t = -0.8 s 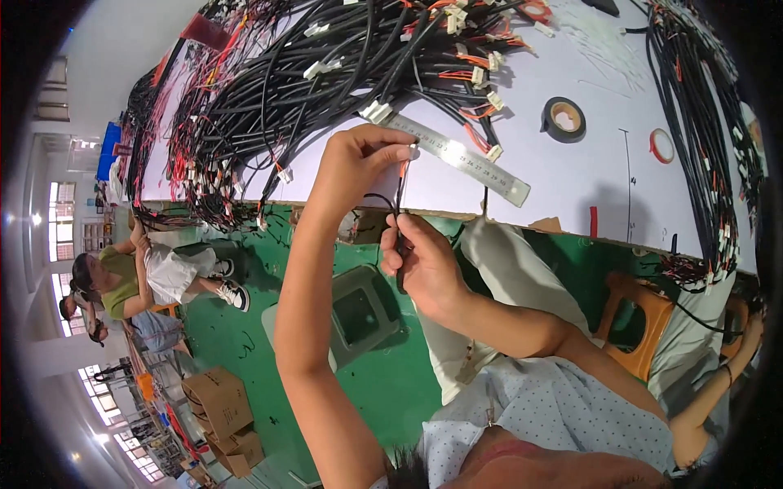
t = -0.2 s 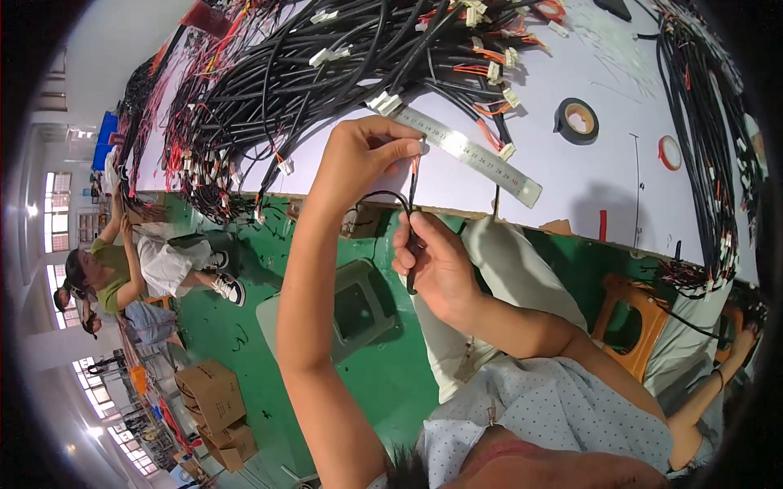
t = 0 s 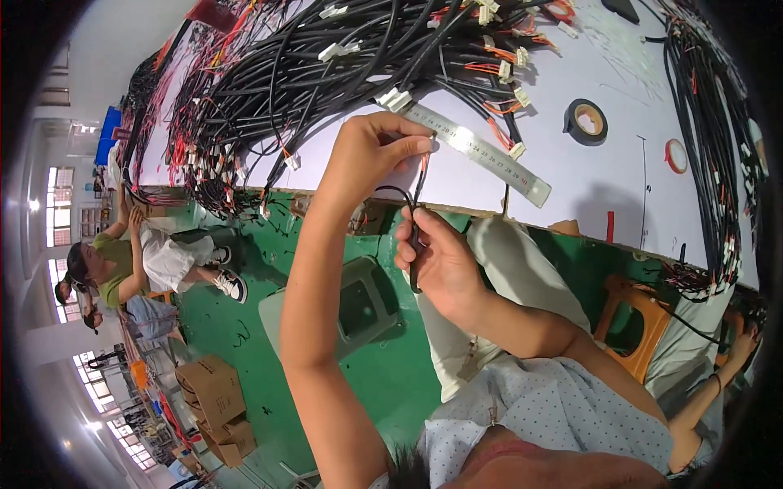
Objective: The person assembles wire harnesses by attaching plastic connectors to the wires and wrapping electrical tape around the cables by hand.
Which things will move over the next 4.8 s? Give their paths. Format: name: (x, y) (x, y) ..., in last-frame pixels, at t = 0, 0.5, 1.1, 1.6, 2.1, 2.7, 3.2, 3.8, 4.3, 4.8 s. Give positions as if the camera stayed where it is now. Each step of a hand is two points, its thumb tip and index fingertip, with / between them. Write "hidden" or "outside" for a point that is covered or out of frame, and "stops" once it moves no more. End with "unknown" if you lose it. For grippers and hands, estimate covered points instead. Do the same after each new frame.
black cable with red wires: (414, 251) (419, 247) (465, 297) (512, 347) (528, 320) (519, 297) (536, 308) (552, 322) (561, 321) (559, 312)
black electrical tape roll: (586, 122) (586, 122) (586, 122) (586, 122) (586, 122) (638, 162) (531, 338) (532, 364) (545, 380) (533, 372)
left hand: (431, 142)/(425, 138) (430, 145)/(427, 139) (425, 282)/(452, 263) (485, 358)/(480, 354) (470, 346)/(475, 348) (486, 344)/(489, 343) (509, 349)/(513, 349) (517, 372)/(520, 377) (527, 379)/(528, 382) (516, 365)/(514, 373)
right hand: (427, 211)/(409, 215) (426, 207)/(412, 213) (460, 264)/(447, 270) (508, 372)/(506, 359) (572, 310)/(573, 287) (647, 181)/(637, 161) (539, 339)/(531, 319) (543, 383)/(516, 338) (553, 394)/(530, 371) (540, 390)/(511, 347)

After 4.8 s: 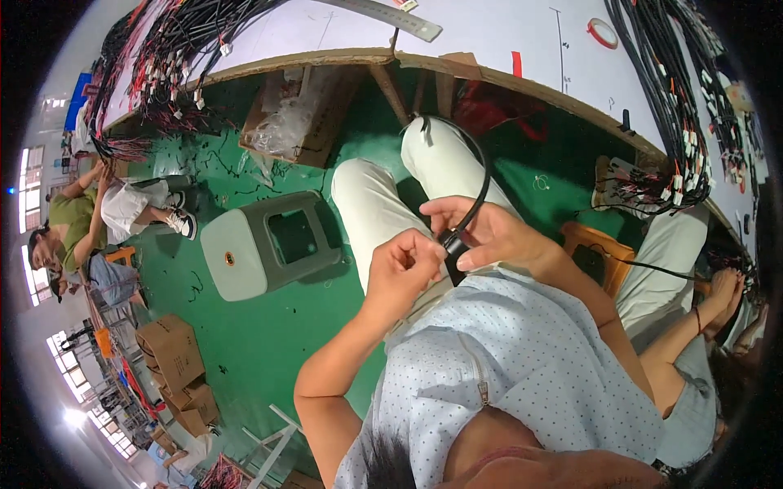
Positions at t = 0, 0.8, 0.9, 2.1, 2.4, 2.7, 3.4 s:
black cable with red wires: (486, 186) (461, 187) (462, 187) (442, 188) (434, 201) (424, 210) (420, 203)
black electrical tape roll: (455, 246) (437, 241) (438, 242) (450, 247) (404, 213) (382, 238) (400, 227)
left hand: (439, 250)/(438, 261) (427, 257)/(425, 261) (427, 257)/(426, 262) (409, 259)/(407, 259) (412, 254)/(420, 258) (395, 251)/(410, 270) (387, 236)/(379, 240)
right hand: (466, 270)/(428, 220) (455, 256)/(423, 206) (453, 263)/(417, 218) (464, 243)/(440, 260) (454, 249)/(444, 254) (424, 251)/(357, 212) (401, 244)/(378, 223)

